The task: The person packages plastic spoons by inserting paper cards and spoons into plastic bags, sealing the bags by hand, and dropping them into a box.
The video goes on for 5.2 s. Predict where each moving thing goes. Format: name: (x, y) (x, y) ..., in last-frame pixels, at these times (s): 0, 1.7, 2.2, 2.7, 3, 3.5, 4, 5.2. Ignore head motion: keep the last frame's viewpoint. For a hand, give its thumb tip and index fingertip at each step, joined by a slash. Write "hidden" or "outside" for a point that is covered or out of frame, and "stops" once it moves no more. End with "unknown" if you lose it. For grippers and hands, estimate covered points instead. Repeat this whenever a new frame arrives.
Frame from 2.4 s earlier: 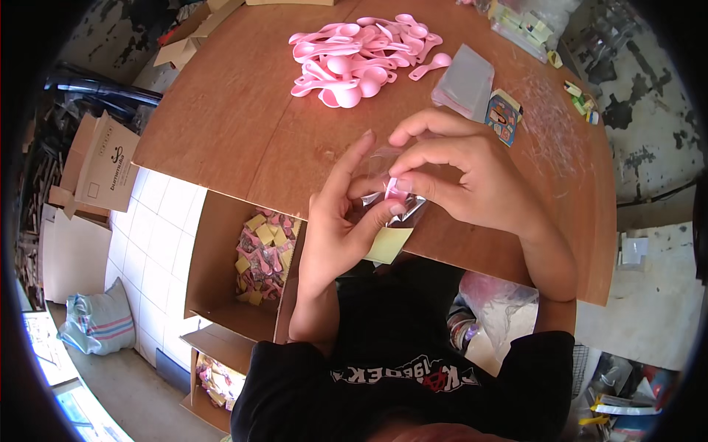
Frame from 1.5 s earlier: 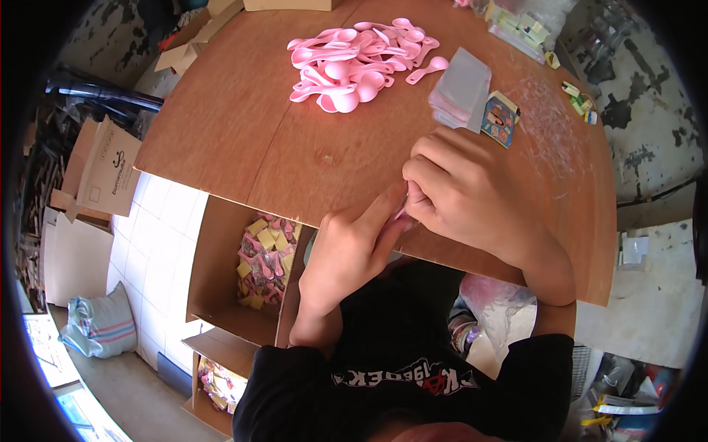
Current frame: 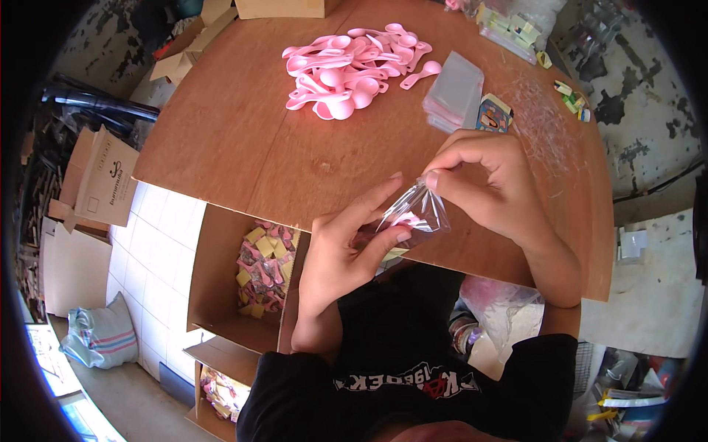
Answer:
clear bag with pink spoon and yellow card: (407, 221) (424, 228) (423, 233) (396, 226) (416, 209) (435, 142) (419, 176) (405, 211)
left hand: (404, 233)/(397, 180) (430, 237)/(428, 191) (428, 238)/(425, 189) (399, 219)/(380, 167) (419, 202)/(397, 149) (435, 198)/(383, 116) (428, 181)/(409, 128) (384, 175)/(399, 163)
right hand: (433, 175)/(434, 176) (461, 193)/(461, 182) (477, 175)/(481, 168) (564, 119)/(565, 110) (506, 145)/(497, 129) (474, 130)/(477, 126) (461, 158)/(453, 146) (448, 176)/(437, 170)

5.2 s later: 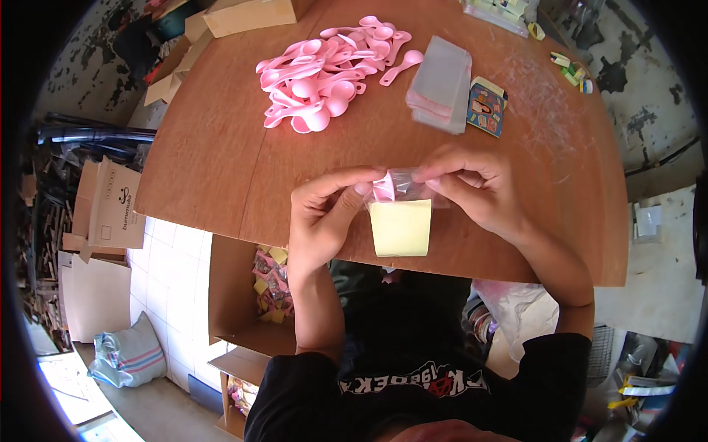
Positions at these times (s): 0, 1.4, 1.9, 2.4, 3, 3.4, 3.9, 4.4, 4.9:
clear bag with pink spoon and yellow card: (400, 215) (275, 304) hidden hidden hidden hidden hidden hidden hidden
clear plastic bag: hidden hidden hidden hidden (370, 154) (380, 183) (405, 203) (403, 214) (400, 222)
yellow-backed printed paper card: hidden hidden hidden hidden (488, 104) (484, 105) (436, 111) (454, 124) (445, 143)
left hand: (365, 188)/(378, 173) (276, 290)/(269, 274) (374, 316)/(400, 293) (406, 122)/(432, 94) (370, 152)/(369, 133) (365, 157)/(367, 142) (396, 177)/(397, 155) (408, 192)/(411, 165) (411, 194)/(414, 174)
right hand: (434, 180)/(421, 175) (437, 127)/(441, 99) (442, 127)/(449, 98) (471, 112)/(472, 81) (483, 125)/(478, 110) (493, 122)/(492, 113) (497, 102)/(490, 97) (502, 115)/(504, 101) (494, 126)/(496, 113)

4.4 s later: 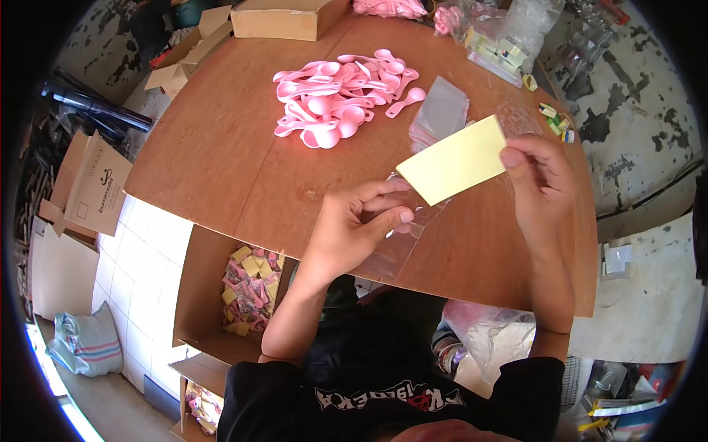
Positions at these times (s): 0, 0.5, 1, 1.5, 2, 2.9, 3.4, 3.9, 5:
clear plastic bag: (398, 232) (395, 239) (397, 237) (408, 236) (405, 234) (374, 202) (407, 220) (409, 226) (399, 244)
yellow-backed printed paper card: (455, 159) (445, 173) (439, 179) (410, 236) (401, 264) (370, 235) (400, 242) (406, 254) (391, 274)
pink plastic spoon: (406, 102) (406, 102) (406, 102) (406, 102) (406, 102) (404, 110) (441, 163) (417, 213) (400, 239)
left hand: (407, 212)/(410, 190) (408, 214)/(411, 199) (408, 216)/(411, 192) (422, 227)/(422, 200) (430, 236)/(426, 198) (382, 222)/(373, 191) (420, 233)/(407, 202) (425, 237)/(416, 196) (408, 260)/(399, 201)
right hand: (495, 155)/(498, 145) (487, 164)/(490, 153) (484, 167)/(488, 158) (442, 224)/(437, 212) (433, 245)/(422, 230) (407, 112)/(401, 102) (463, 139)/(500, 92) (425, 201)/(425, 186) (527, 160)/(525, 154)

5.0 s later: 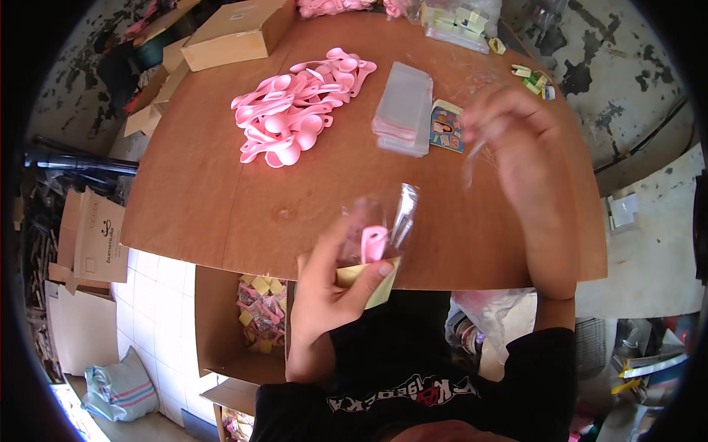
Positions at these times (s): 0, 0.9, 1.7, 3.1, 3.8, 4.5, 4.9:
clear plastic bag: (374, 249) (413, 193) (396, 217) (442, 160) (401, 217) (389, 221) (387, 231)
yellow-backed printed paper card: (370, 282) (417, 203) (397, 242) (439, 168) (401, 236) (390, 234) (388, 238)
pink plastic spoon: (374, 244) (417, 194) (391, 208) (431, 161) (392, 206) (381, 200) (380, 203)
left hand: (388, 263)/(366, 205) (419, 255)/(341, 158) (391, 215)/(382, 176) (353, 212)/(349, 177) (389, 206)/(386, 180) (364, 199)/(370, 181) (358, 205)/(368, 192)
right hand: (493, 134)/(491, 128) (438, 168)/(433, 159) (410, 196)/(401, 188) (474, 152)/(459, 145) (404, 190)/(396, 179) (416, 194)/(408, 182) (416, 205)/(405, 201)

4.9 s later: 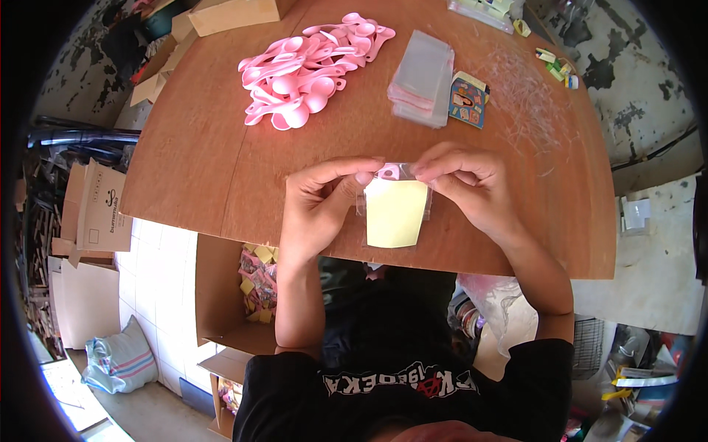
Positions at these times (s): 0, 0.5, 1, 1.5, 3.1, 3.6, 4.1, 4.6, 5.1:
clear plastic bag: (395, 204) (396, 208) (345, 316) hidden hidden hidden hidden hidden hidden
yellow-backed printed paper card: (395, 212) (396, 214) (340, 320) hidden hidden hidden hidden hidden hidden
clear plastic bag: hidden hidden hidden hidden (353, 135) (357, 164) (357, 191) (380, 208) (355, 202)
yellow-backed printed paper card: hidden hidden hidden hidden (470, 100) (459, 69) (382, 151) (380, 212) (351, 220)
left hand: (364, 174)/(375, 161) (356, 182)/(375, 174) (322, 311)/(329, 294) (311, 317)/(316, 292) (352, 137)/(350, 120) (347, 153)/(349, 142) (363, 183)/(367, 174) (382, 195)/(379, 170) (381, 203)/(357, 160)
right hand: (428, 178)/(416, 173) (432, 187)/(419, 183) (428, 171)/(426, 152) (417, 123)/(423, 100) (474, 119)/(472, 107) (502, 76)/(500, 70) (422, 122)/(420, 114) (404, 204)/(392, 184) (388, 201)/(368, 185)

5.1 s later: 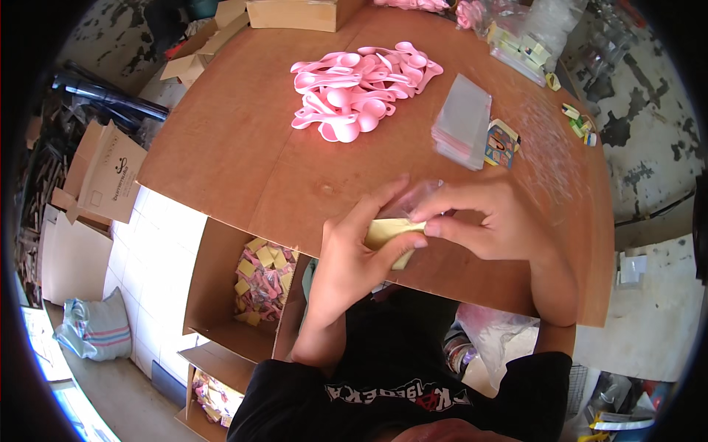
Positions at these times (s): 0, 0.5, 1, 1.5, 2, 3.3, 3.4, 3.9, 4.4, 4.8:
clear plastic bag: (400, 223) (375, 204) (376, 207) (398, 217) (406, 216) (400, 226) (400, 230) (417, 239) (432, 238) (453, 253)
yellow-backed printed paper card: (394, 239) (370, 233) (371, 234) (390, 240) (393, 244) (396, 266) (396, 267) (407, 274) (416, 282) (423, 287)
pink plastic spoon: hidden hidden (404, 62) (460, 141) (436, 185) (417, 207) (410, 215) (425, 229) (435, 245) (452, 267)
left hand: (422, 228)/(408, 185) (393, 227)/(379, 195) (390, 223)/(377, 191) (412, 230)/(397, 194) (418, 239)/(401, 196) (422, 245)/(410, 195) (421, 247)/(409, 198) (419, 222)/(410, 177) (422, 226)/(429, 203) (428, 237)/(436, 210)
right hand: (433, 227)/(417, 210) (398, 79)/(402, 72) (420, 56)/(417, 49) (512, 105)/(501, 84) (470, 144)/(461, 124) (442, 174)/(438, 156) (432, 191)/(432, 178) (434, 192)/(430, 177) (455, 202)/(455, 197) (497, 190)/(496, 188)

